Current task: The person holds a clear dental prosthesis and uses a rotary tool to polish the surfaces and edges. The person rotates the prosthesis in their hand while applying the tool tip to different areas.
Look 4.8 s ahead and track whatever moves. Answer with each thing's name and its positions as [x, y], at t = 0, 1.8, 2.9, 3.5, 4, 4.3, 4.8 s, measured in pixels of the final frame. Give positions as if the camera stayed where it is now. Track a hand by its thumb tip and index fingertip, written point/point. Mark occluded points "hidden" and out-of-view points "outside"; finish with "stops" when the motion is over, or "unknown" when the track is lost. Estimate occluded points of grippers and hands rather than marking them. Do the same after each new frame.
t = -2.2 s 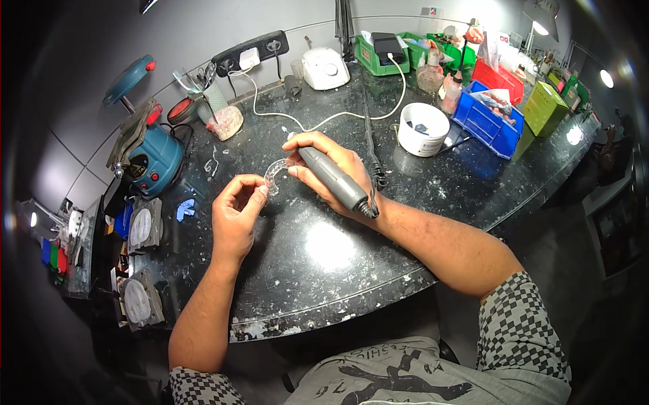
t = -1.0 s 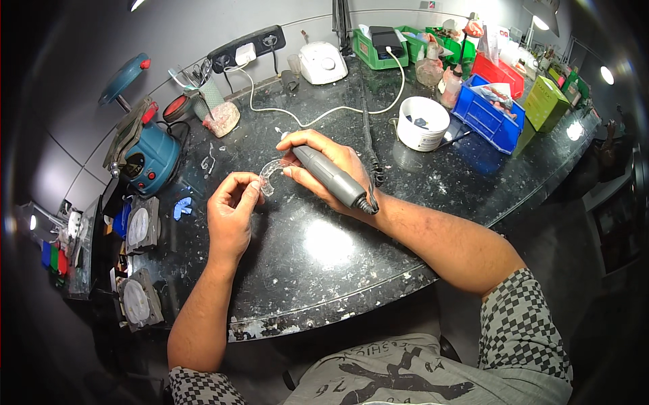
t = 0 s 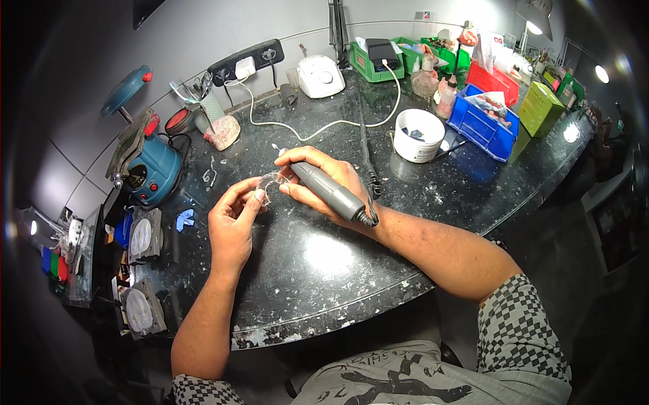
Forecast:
clear dental prosthesis: [267, 181] [282, 176] [267, 182] [277, 177] [275, 173] [272, 172] [270, 183]
left hand: [260, 194]/[261, 182] [266, 25]/[279, 13] unknown

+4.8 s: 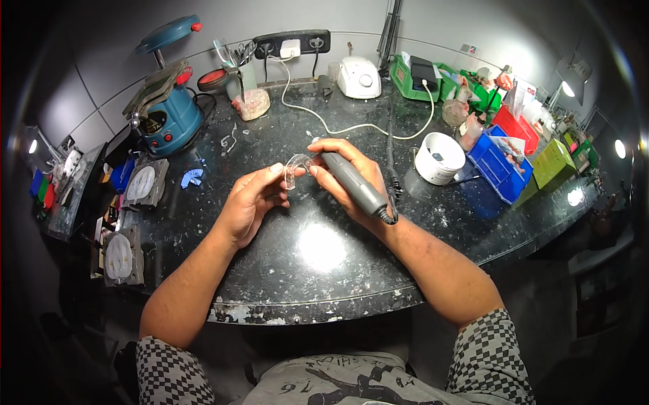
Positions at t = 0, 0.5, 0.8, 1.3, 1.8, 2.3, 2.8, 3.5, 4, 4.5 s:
clear dental prosthesis: [293, 163] [294, 158] [294, 157] [291, 157] [294, 158] [289, 160] [285, 166] [275, 179] [284, 167] [280, 170]
gray rotary tool handpiece: [353, 181] [354, 182] [353, 181] [354, 178] [356, 180] [354, 181] [351, 186] [339, 205] [351, 192] [347, 197]
left hand: [275, 166]/[296, 174] [277, 165]/[290, 169] [276, 166]/[288, 166] [272, 163]/[285, 160] [275, 163]/[292, 161] [286, 173]/[293, 161] [288, 176]/[293, 168] [279, 179]/[288, 177] [286, 174]/[291, 169] [282, 174]/[289, 172]
right hand: [316, 170]/[315, 149] [314, 170]/[314, 149] [314, 169]/[315, 148] [313, 169]/[314, 145] [313, 171]/[315, 146] [309, 176]/[305, 154] [303, 183]/[301, 162] [290, 201]/[290, 175] [302, 185]/[301, 164] [299, 189]/[297, 169]

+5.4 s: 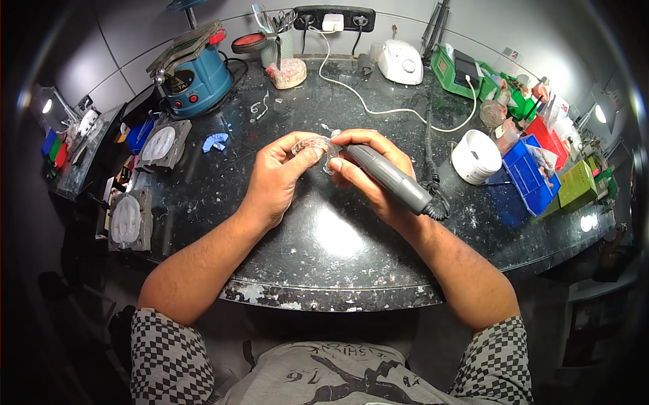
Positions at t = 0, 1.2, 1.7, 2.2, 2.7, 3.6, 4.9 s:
clear dental prosthesis: [317, 143] [328, 142] [328, 140] [328, 140] [322, 139] [317, 143] [337, 134]
gray rotary tool handpiece: [387, 177] [395, 174] [395, 174] [394, 171] [392, 172] [382, 174] [394, 166]
right hand: [337, 165]/[336, 143] [346, 160]/[347, 136] [347, 162]/[347, 140] [347, 160]/[347, 138] [343, 159]/[343, 139] [341, 160]/[342, 136] [353, 150]/[356, 122]

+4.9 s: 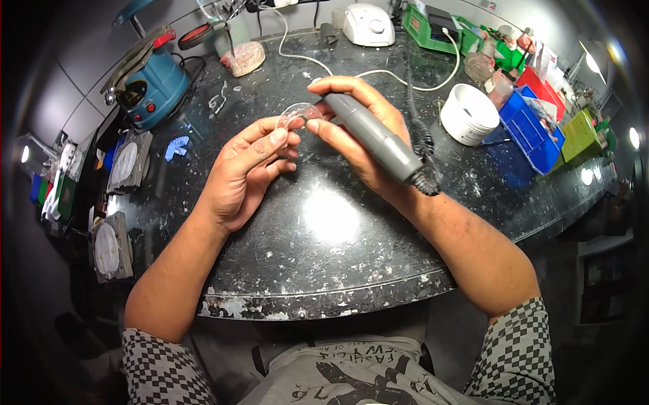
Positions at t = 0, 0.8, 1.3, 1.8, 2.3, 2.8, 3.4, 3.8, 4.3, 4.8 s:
clear dental prosthesis: [296, 110] [295, 102] [291, 106] [299, 115] [295, 115] [297, 123] [297, 128] [293, 125] [285, 107] [289, 108]
gray rotary tool handpiece: [371, 136] [384, 129] [380, 131] [381, 134] [385, 132] [382, 131] [380, 129] [382, 124] [393, 132] [401, 144]
left hand: [276, 131]/[295, 122] [271, 123]/[292, 111] [278, 128]/[280, 105] [286, 137]/[286, 114] [279, 130]/[284, 117] [283, 133]/[291, 122] [280, 131]/[297, 129] [275, 129]/[294, 128] [276, 131]/[274, 111] [277, 133]/[275, 113]
right hand: [318, 125]/[317, 92] [327, 111]/[325, 85] [324, 114]/[324, 88] [323, 119]/[324, 86] [324, 116]/[327, 84] [321, 119]/[323, 86] [324, 113]/[322, 91] [328, 103]/[328, 78] [327, 117]/[333, 84] [325, 119]/[336, 95]

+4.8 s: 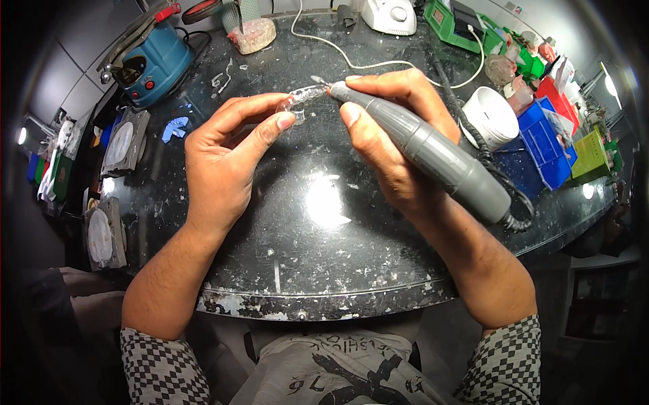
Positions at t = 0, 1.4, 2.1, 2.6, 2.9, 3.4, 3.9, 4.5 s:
gray rotary tool handpiece: [424, 150] [413, 160] [412, 158] [406, 162] [404, 164] [404, 163] [424, 143] [410, 130]
left hand: [285, 122]/[285, 99] [286, 124]/[287, 101] [287, 124]/[288, 104] [284, 124]/[285, 103] [283, 125]/[285, 103] [285, 124]/[287, 105] [289, 125]/[289, 105] outside
right hand: [343, 114]/[357, 88] [333, 123]/[343, 90] [335, 125]/[339, 96] [325, 129]/[335, 93] [323, 132]/[329, 96] [324, 132]/[328, 100] [339, 96]/[350, 69] [342, 100]/[342, 79]

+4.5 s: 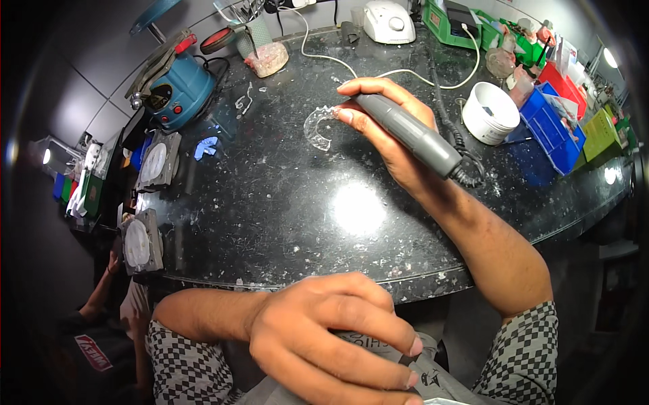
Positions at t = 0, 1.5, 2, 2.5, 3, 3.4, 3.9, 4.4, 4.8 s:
clear dental prosthesis: [313, 124] [329, 116] [317, 121] [318, 109] [316, 116] [329, 148] stops
gray rotary tool handpiece: [408, 134] [428, 113] [433, 112] [432, 117] [443, 119] [430, 126] [426, 128] stops
left hand: [384, 386]/[398, 390] [314, 137]/[312, 123] [320, 135]/[318, 122] [305, 131]/[304, 116] [298, 132]/[299, 116] [312, 140]/[320, 126] [307, 144]/[316, 139] stops
right hand: [346, 114]/[344, 96] [362, 96]/[361, 79] [376, 92]/[367, 82] [360, 97]/[358, 85] [354, 102]/[354, 97] [345, 111]/[349, 105] [339, 120]/[346, 119] stops

